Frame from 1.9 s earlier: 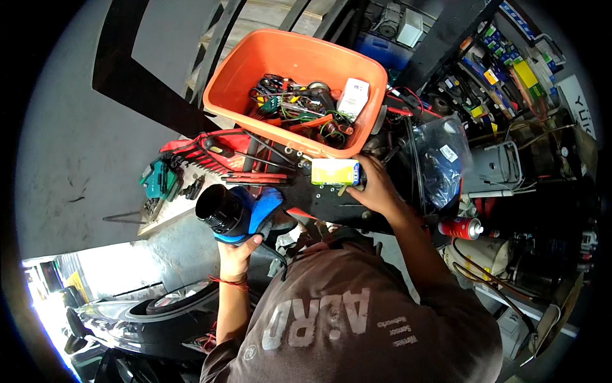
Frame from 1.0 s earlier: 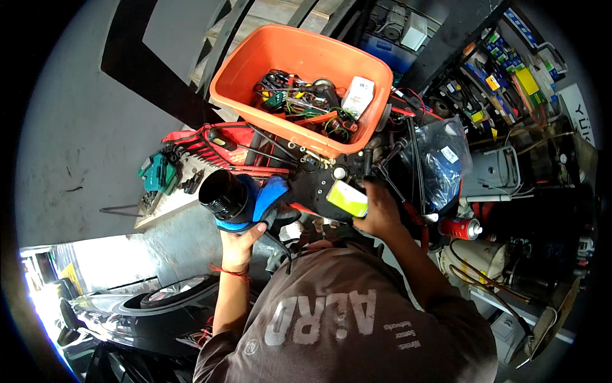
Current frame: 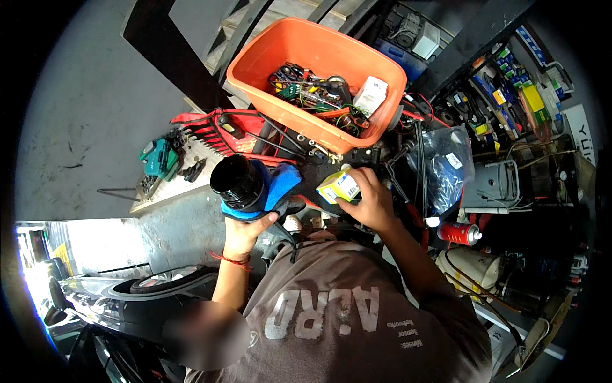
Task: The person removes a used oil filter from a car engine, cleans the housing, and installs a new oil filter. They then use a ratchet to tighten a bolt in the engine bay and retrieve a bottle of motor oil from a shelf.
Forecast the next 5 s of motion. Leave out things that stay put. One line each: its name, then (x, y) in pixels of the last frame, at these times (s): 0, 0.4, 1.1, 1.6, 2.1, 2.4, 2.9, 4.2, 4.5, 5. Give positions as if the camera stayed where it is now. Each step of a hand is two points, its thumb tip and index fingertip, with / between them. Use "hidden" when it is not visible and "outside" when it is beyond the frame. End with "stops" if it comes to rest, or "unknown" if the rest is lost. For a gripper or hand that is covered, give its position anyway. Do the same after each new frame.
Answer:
black oil filter housing cap: (239, 183) (239, 183) (244, 173) (259, 171) (254, 176) (257, 178) (250, 182) (247, 187) (251, 180) (265, 160)
blue and grey microfiber cloth: (273, 191) (271, 189) (256, 191) (250, 199) (242, 209) (244, 211) (241, 214) (248, 213) (253, 208) (265, 189)
yellow-green cardboard filter box: (338, 187) (341, 193) (276, 253) (272, 263) (269, 268) (272, 266) (274, 262) (274, 261) (283, 248) (292, 243)
yellow pleated oil filter cartridge: hidden hidden hidden hidden hidden hidden hidden (309, 246) (340, 221) (325, 239)
small clear plastic bag: hidden hidden hidden hidden hidden hidden hidden hidden (358, 201) (340, 216)
black rubber O-ring: hidden hidden hidden hidden hidden hidden hidden hidden (359, 201) (343, 218)
left hand: (276, 216)/(256, 177) (274, 217)/(252, 176) (280, 198)/(260, 171) (288, 202)/(268, 173) (283, 207)/(258, 179) (284, 206)/(262, 180) (284, 210)/(266, 183) (283, 209)/(265, 189) (287, 203)/(273, 184) (299, 188)/(286, 163)
right hand: (341, 203)/(348, 169) (345, 208)/(345, 176) (295, 250)/(288, 221) (294, 261)/(285, 236) (293, 266)/(273, 235) (297, 265)/(282, 235) (313, 231)/(289, 222) (301, 260)/(304, 248) (371, 195)/(344, 183) (354, 211)/(336, 211)

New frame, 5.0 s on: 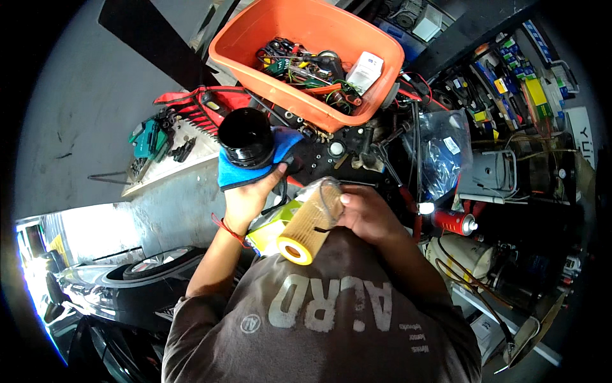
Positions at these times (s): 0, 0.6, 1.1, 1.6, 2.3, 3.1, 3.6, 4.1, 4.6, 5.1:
black oil filter housing cap: (247, 139) (254, 150) (251, 139) (258, 143) (245, 153) (235, 162) (225, 161) (234, 161) (242, 163) (238, 164)
blue and grey microfiber cloth: (247, 170) (276, 167) (254, 172) (257, 171) (270, 175) (257, 182) (246, 180) (254, 184) (250, 192) (259, 185)
yellow-green cardboard filter box: (271, 230) (378, 181) stops
yellow pleated oil filter cartridge: (310, 224) (419, 139) (319, 195) (274, 233) (272, 240) (265, 241) stops
small clear plastic bag: (327, 199) (428, 137) (327, 182) (304, 204) (299, 196) (291, 199) (293, 188) (291, 194) (293, 199) (297, 188)
black rubber O-ring: (330, 201) (425, 138) (331, 190) hidden hidden hidden hidden hidden hidden hidden
left hand: (283, 169)/(269, 142) (292, 177)/(274, 148) (292, 166)/(274, 138) (294, 174)/(280, 149) (289, 181)/(272, 153) (277, 184)/(255, 155) (271, 180)/(250, 156) (278, 183)/(257, 157) (283, 186)/(263, 160) (279, 183)/(256, 154)
right hand: (342, 195)/(323, 194) (442, 144)/(438, 144) (347, 186)/(339, 178) (325, 212)/(315, 197) (301, 190)/(303, 183) (303, 195)/(299, 186) (306, 180)/(309, 175) (301, 182)/(294, 172) (302, 184)/(300, 183) (304, 168)/(308, 168)

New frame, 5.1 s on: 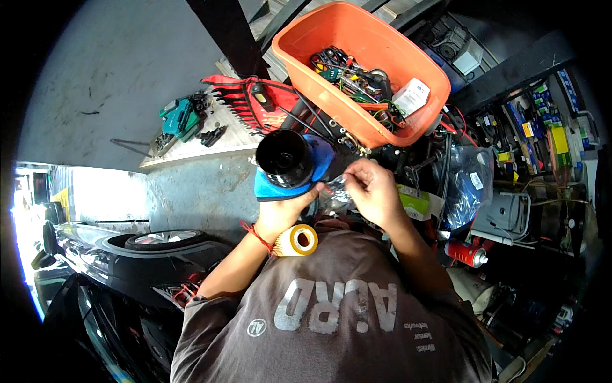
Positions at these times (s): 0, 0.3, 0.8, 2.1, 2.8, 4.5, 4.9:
black oil filter housing cap: (285, 159) (289, 157) (291, 157) (289, 150) (283, 148) (297, 140) (302, 140)
blue and grey microfiber cloth: (301, 184) (294, 186) (287, 186) (292, 181) (286, 181) (303, 171) (308, 171)
small clear plastic bag: (336, 194) (328, 206) (326, 205) (325, 202) (319, 202) (340, 198) (357, 201)
black rubber O-ring: hidden hidden hidden hidden hidden (345, 198) (382, 193)
left hand: (321, 186)/(304, 154) (320, 183)/(315, 155) (318, 185)/(313, 157) (319, 185)/(314, 151) (311, 181)/(314, 163) (326, 183)/(328, 159) (331, 186)/(333, 161)
right hand: (344, 177)/(349, 177) (325, 185)/(326, 185) (325, 190)/(330, 190) (326, 188)/(328, 186) (322, 194)/(323, 187) (356, 206)/(365, 208) (397, 180)/(390, 182)

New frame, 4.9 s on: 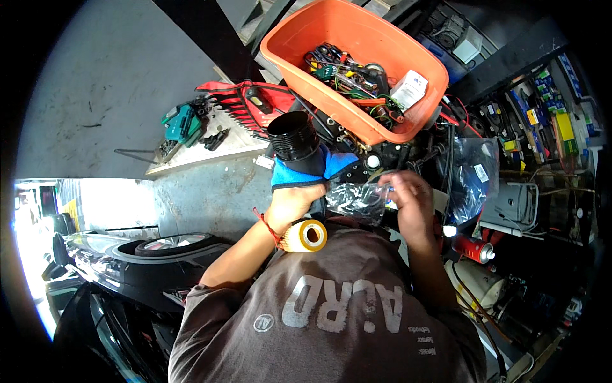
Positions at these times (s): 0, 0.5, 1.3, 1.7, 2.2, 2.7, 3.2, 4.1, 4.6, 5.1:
black oil filter housing cap: (296, 142) (316, 139) (331, 140) (352, 152) (342, 164) (350, 173) (341, 168) (350, 183) (343, 178) (342, 183)
blue and grey microfiber cloth: (304, 173) (320, 172) (325, 170) (327, 177) (316, 180) (317, 187) (319, 180) (329, 186) (328, 176) (323, 181)
yellow pleated oil filter cartridge: (305, 237) (319, 234) (320, 230) (318, 235) (305, 241) (301, 244) (309, 241) stops
small clear plastic bag: (356, 201) (375, 170) (372, 185) hidden hidden hidden hidden hidden hidden hidden
black rubber O-ring: (381, 191) (407, 171) (437, 166) (395, 134) (357, 141) (364, 145) (343, 167) (341, 182) stops
left hand: (329, 187)/(329, 161) (348, 188)/(343, 151) (356, 185)/(356, 157) (362, 205)/(369, 156) (336, 201)/(340, 159) (320, 212)/(336, 166) (331, 190)/(334, 156) (339, 202)/(343, 156) (338, 202)/(330, 149) (330, 200)/(326, 147)
right hand: (395, 178)/(389, 180) (406, 181)/(406, 179) (445, 162)/(439, 164) (389, 152)/(385, 142) (353, 164)/(351, 152) (361, 165)/(360, 159) (347, 191)/(337, 183) (349, 162)/(343, 158) (340, 156)/(352, 144) (343, 163)/(343, 158)

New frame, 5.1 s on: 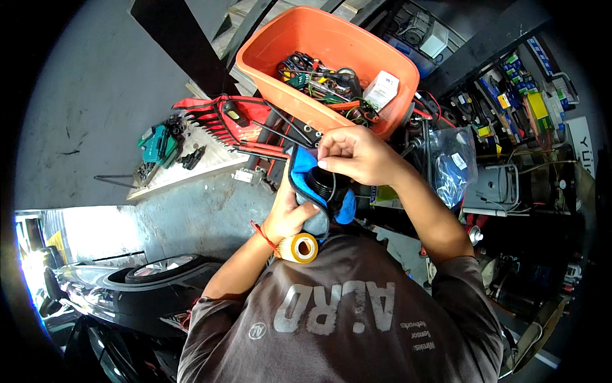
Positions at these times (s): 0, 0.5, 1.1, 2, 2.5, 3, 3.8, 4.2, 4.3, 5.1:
black oil filter housing cap: (327, 187) (328, 194) (313, 196) (313, 201) (310, 194) (315, 175) (314, 177) (304, 184) (307, 182) (314, 171)
blue and grey microfiber cloth: (308, 187) (310, 198) (302, 208) (303, 217) (329, 205) (309, 191) (298, 194) (301, 206) (301, 206) (313, 199)
yellow pleated oil filter cartridge: (298, 248) (291, 254) (295, 255) (294, 261) (301, 257) (305, 257) (300, 251) stops
black rubber O-ring: (325, 182) (329, 188) (316, 189) (316, 193) (309, 189) (316, 173) (314, 177) (300, 181) (303, 179) (314, 171)
left hand: (318, 205)/(308, 154) (306, 202)/(320, 167) (293, 187)/(317, 177) (276, 180)/(325, 177) (269, 171)/(321, 164) (299, 181)/(301, 154) (282, 175)/(303, 155) (272, 174)/(297, 155) (274, 175)/(301, 155) (293, 183)/(305, 151)
right hand: (327, 167)/(326, 163) (352, 205)/(343, 177) (336, 192)/(342, 190) (339, 194)/(343, 190) (353, 192)/(348, 181) (320, 223)/(325, 189) (322, 208)/(327, 178) (325, 208)/(322, 189) (329, 208)/(323, 193) (334, 196)/(322, 183)

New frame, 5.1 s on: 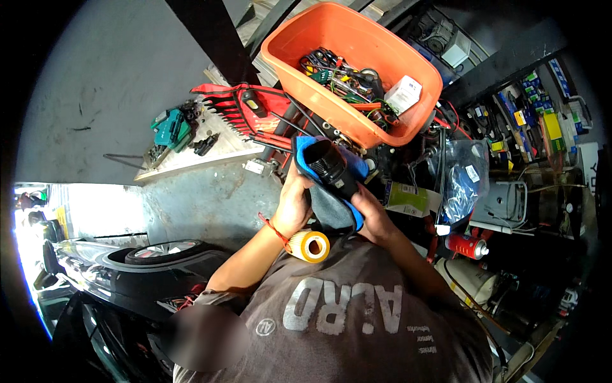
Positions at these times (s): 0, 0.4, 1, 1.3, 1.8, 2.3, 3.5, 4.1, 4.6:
black oil filter housing cap: (331, 169) (325, 173) (332, 185) (345, 189) (295, 200) (293, 203) (326, 251) (308, 324) (307, 381)
blue and grey microfiber cloth: (327, 196) (324, 206) (344, 206) (333, 213) (312, 226) (312, 232) (321, 281) (306, 334) outside
yellow-green cardboard filter box: (409, 199) (409, 199) (409, 199) (409, 199) (400, 197) (440, 153) (444, 175) (444, 175) hidden
yellow pleated oil filter cartridge: (309, 246) (304, 243) (302, 252) (300, 253) (279, 270) (287, 277) (376, 202) (332, 341) (310, 377)
left hand: (309, 179)/(323, 148) (299, 167)/(327, 155) (340, 226)/(342, 186) (328, 213)/(332, 182) (263, 211)/(287, 198) (262, 213)/(298, 196) (282, 272)/(306, 242) (278, 339)/(289, 307) outside/(290, 376)
right hand: (348, 196)/(337, 181) (350, 192)/(325, 189) (388, 224)/(388, 220) (438, 236)/(438, 237) (409, 208)/(414, 181) (444, 162)/(458, 147) (410, 185)/(378, 163) (345, 334)/(316, 335) outside

